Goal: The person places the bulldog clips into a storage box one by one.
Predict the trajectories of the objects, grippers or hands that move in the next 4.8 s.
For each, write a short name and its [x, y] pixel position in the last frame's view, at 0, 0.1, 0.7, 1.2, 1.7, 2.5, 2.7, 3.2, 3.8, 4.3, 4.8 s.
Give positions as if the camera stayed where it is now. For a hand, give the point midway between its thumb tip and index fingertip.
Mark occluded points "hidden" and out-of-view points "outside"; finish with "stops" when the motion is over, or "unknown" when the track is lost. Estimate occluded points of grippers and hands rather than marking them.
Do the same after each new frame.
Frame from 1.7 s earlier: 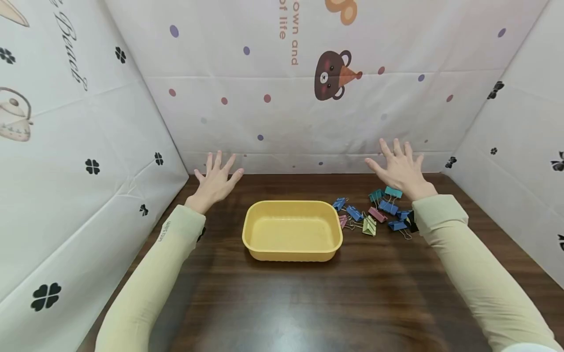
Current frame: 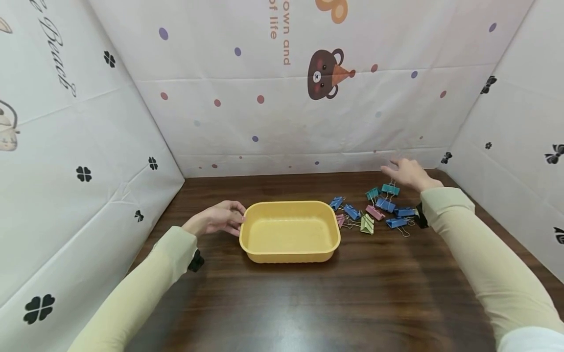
teal binder clip: [373, 194] [373, 194] [373, 194] [374, 194] [372, 194] [367, 181] [363, 178] [349, 173] [333, 173] [314, 179] [300, 191]
right hand: [388, 163] [387, 171] [378, 194] [379, 198] [377, 193] [373, 184] [369, 181] [355, 177] [338, 176] [318, 182] [301, 195]

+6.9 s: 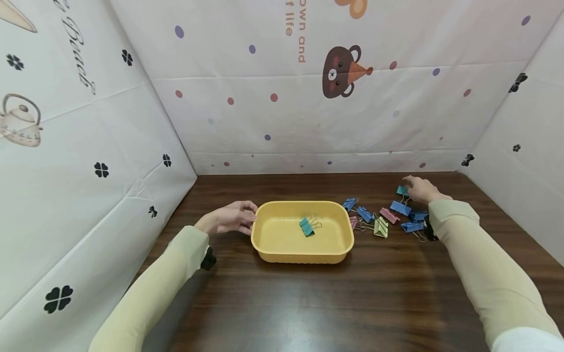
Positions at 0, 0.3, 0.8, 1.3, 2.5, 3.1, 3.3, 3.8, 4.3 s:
teal binder clip: [403, 192] [404, 193] [407, 199] [409, 200] [409, 189] [389, 177] [379, 177] [358, 177] [336, 189]
right hand: [413, 183] [413, 182] [421, 189] [422, 194] [422, 182] [402, 169] [392, 168] [371, 167] [346, 178]

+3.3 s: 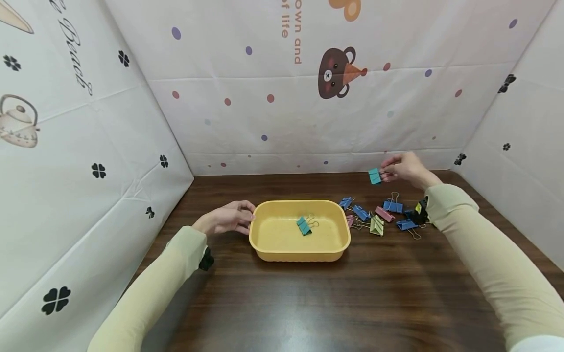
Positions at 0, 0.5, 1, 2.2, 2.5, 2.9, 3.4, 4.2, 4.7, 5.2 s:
teal binder clip: [375, 176] [354, 176] [333, 188] [317, 245] stops
blue binder clip: [345, 203] [345, 203] [345, 203] [345, 203] [345, 203] [345, 203] [345, 203] [347, 197] [340, 194] [330, 195]
right hand: [387, 167] [366, 166] [342, 177] [349, 188] [357, 194] [355, 200] [354, 198] [358, 188] [349, 182] [338, 182]

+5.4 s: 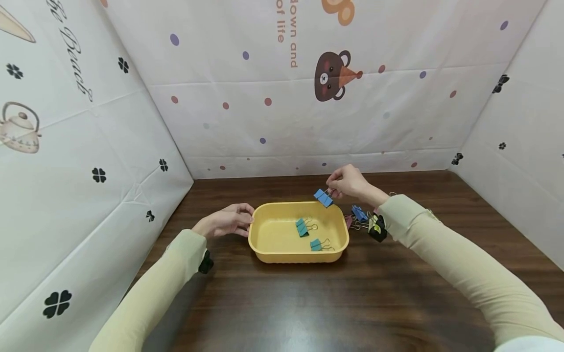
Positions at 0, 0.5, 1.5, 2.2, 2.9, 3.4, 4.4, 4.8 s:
blue binder clip: [323, 198] [319, 208] [323, 230] stops
pink binder clip: [348, 221] [348, 221] [348, 221] [348, 221] [351, 225] [351, 225] [345, 202] [337, 200]
right hand: [330, 185] [325, 193] [356, 203] [357, 221] [359, 216] [356, 215] [352, 191] [343, 188]

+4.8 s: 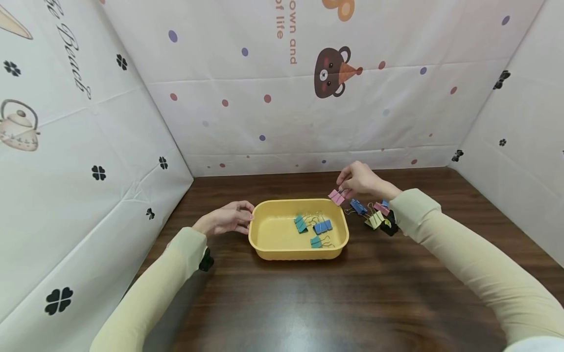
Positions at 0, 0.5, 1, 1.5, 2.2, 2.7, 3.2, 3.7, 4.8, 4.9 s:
pink binder clip: [337, 198] [321, 203] [303, 211] [294, 216] [290, 236] stops
yellow binder clip: [375, 220] [375, 220] [375, 220] [375, 220] [375, 220] [375, 220] [375, 220] [377, 221] [364, 224] [362, 222]
right hand: [343, 186] [325, 191] [307, 199] [298, 204] [328, 189] [357, 184] [367, 205] [371, 210] [368, 209] [367, 207]

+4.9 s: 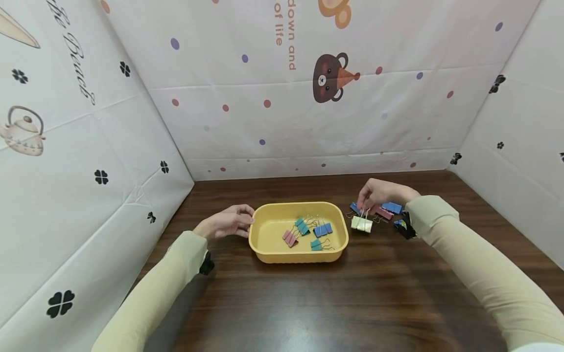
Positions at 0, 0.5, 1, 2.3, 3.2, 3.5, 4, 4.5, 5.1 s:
yellow binder clip: [361, 224] [356, 218] [353, 213] [333, 207] [311, 223] [308, 228] [306, 233] stops
right hand: [366, 210] [361, 204] [355, 197] [336, 190] [312, 207] [309, 212] [330, 192] [349, 195] [354, 207]

